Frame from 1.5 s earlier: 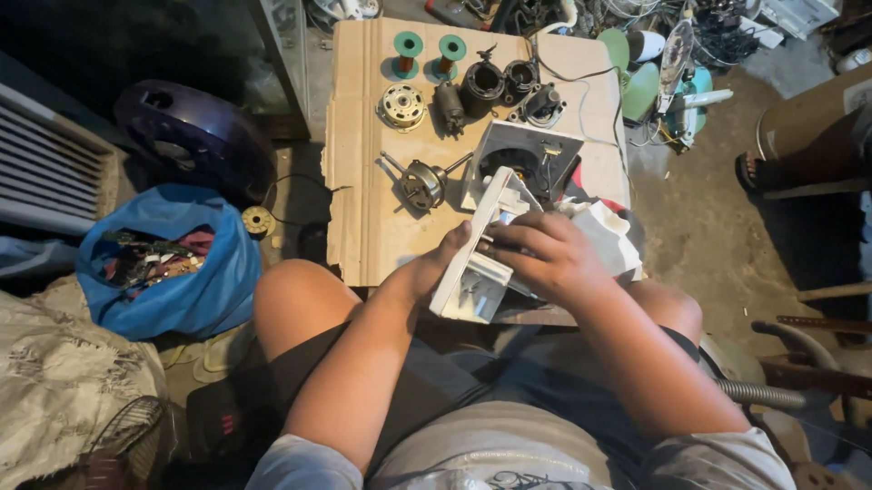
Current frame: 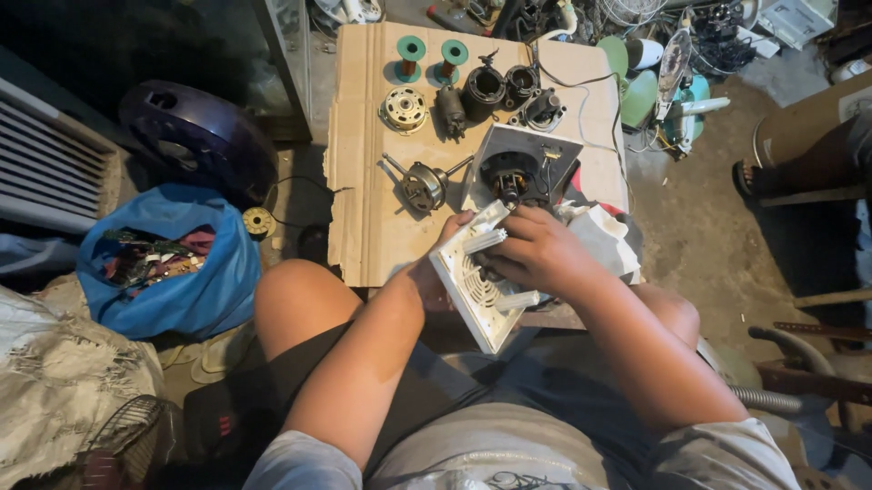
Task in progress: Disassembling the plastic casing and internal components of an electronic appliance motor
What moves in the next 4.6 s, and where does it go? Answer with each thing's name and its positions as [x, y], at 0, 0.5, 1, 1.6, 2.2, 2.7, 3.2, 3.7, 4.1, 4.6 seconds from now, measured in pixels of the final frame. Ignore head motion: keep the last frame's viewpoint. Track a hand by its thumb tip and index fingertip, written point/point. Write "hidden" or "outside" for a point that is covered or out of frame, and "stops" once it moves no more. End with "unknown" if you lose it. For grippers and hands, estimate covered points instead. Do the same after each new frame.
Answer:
white plastic casing cover: [480, 278] [468, 232] [454, 214] [472, 223] [435, 208] [452, 215] [458, 222] [485, 225] [484, 227] [499, 221]
dark dirty rag: [493, 253] [628, 208] [512, 241] [489, 241] [518, 236] [515, 238] [479, 241] hidden hidden hidden
left hand: [459, 209]/[492, 244] [437, 195]/[485, 204] [435, 224]/[459, 197] [482, 276]/[453, 175] [449, 270]/[423, 169] [464, 295]/[441, 180] [483, 313]/[465, 186] [491, 329]/[470, 196] [487, 309]/[471, 189] [506, 308]/[478, 192]
right hand: [478, 260]/[489, 254] [658, 179]/[654, 196] [501, 235]/[501, 220] [482, 241]/[486, 233] [531, 215]/[531, 214] [518, 229]/[522, 230] [484, 244]/[492, 239] [480, 238]/[484, 234] [486, 246]/[488, 237] [491, 249]/[499, 239]

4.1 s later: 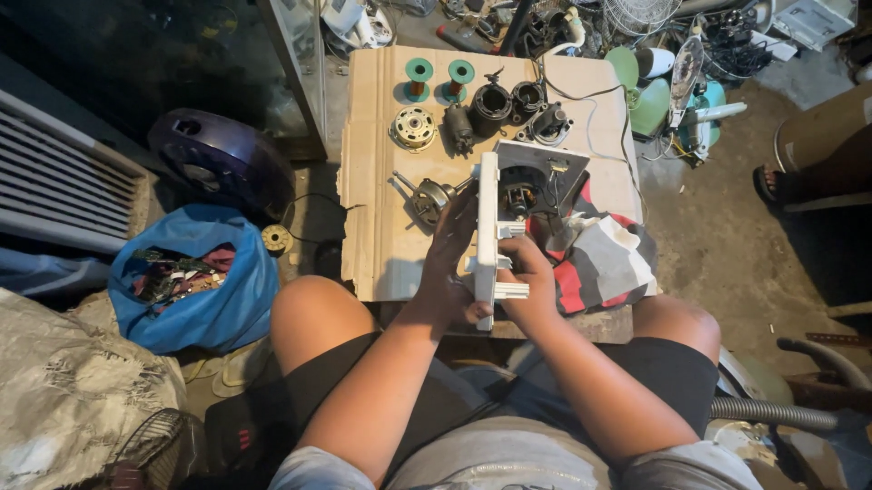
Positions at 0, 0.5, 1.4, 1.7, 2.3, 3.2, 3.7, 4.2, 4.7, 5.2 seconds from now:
left hand: [493, 321]/[475, 204] [512, 321]/[483, 207] [509, 318]/[490, 201] [512, 314]/[490, 197] [499, 314]/[485, 200] [498, 322]/[485, 200] [490, 310]/[475, 196] [489, 308]/[467, 197] [480, 308]/[457, 191] [488, 320]/[476, 204]

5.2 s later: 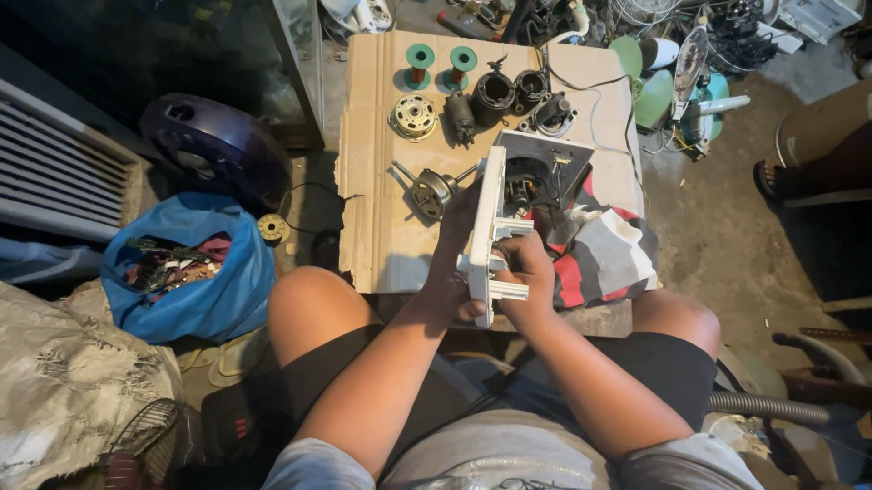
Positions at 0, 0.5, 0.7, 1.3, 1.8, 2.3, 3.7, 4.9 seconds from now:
white plastic casing cover: [486, 235] [463, 225] [460, 218] [471, 219] [478, 219] [476, 217] [482, 219] [487, 224]
left hand: [491, 315]/[480, 195] [473, 284]/[444, 184] [469, 268]/[430, 193] [488, 252]/[446, 179] [496, 258]/[452, 170] [494, 262]/[450, 168] [502, 265]/[458, 166] [507, 278]/[463, 177]
right hand: [494, 250]/[499, 255] [537, 240]/[526, 242] [510, 243]/[505, 240] [495, 248]/[496, 237] [490, 259]/[492, 246] [496, 263]/[491, 249] [500, 248]/[499, 242] [483, 265]/[489, 257]

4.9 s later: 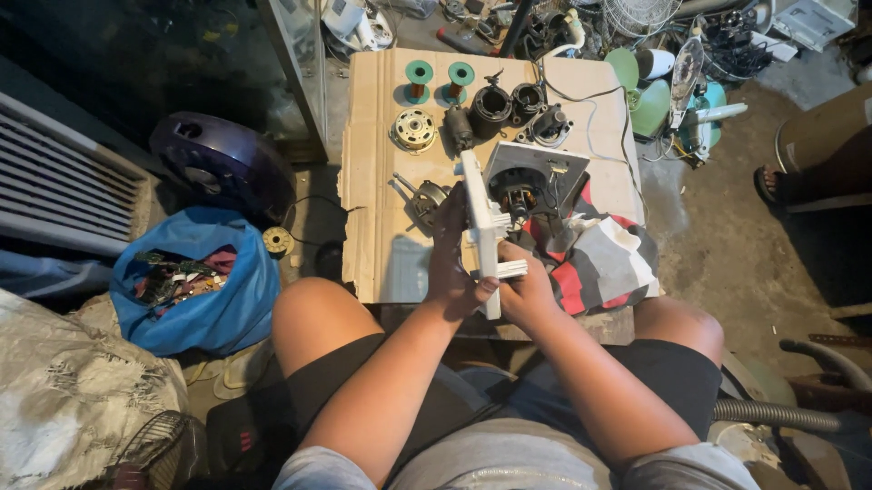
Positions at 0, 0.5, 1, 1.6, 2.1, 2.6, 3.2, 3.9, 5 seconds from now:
left hand: [502, 285]/[458, 187] [494, 279]/[456, 189] [500, 289]/[469, 194] [501, 269]/[475, 188] [505, 273]/[467, 190] [509, 272]/[470, 193] [508, 264]/[465, 184] [488, 268]/[449, 187] [496, 266]/[462, 191]
right hand: [480, 273]/[487, 266] [487, 272]/[491, 272] [489, 279]/[483, 284] [500, 279]/[490, 268] [484, 275]/[485, 266] [490, 275]/[493, 259] [492, 273]/[490, 264] [479, 268]/[479, 268] [487, 267]/[483, 261]

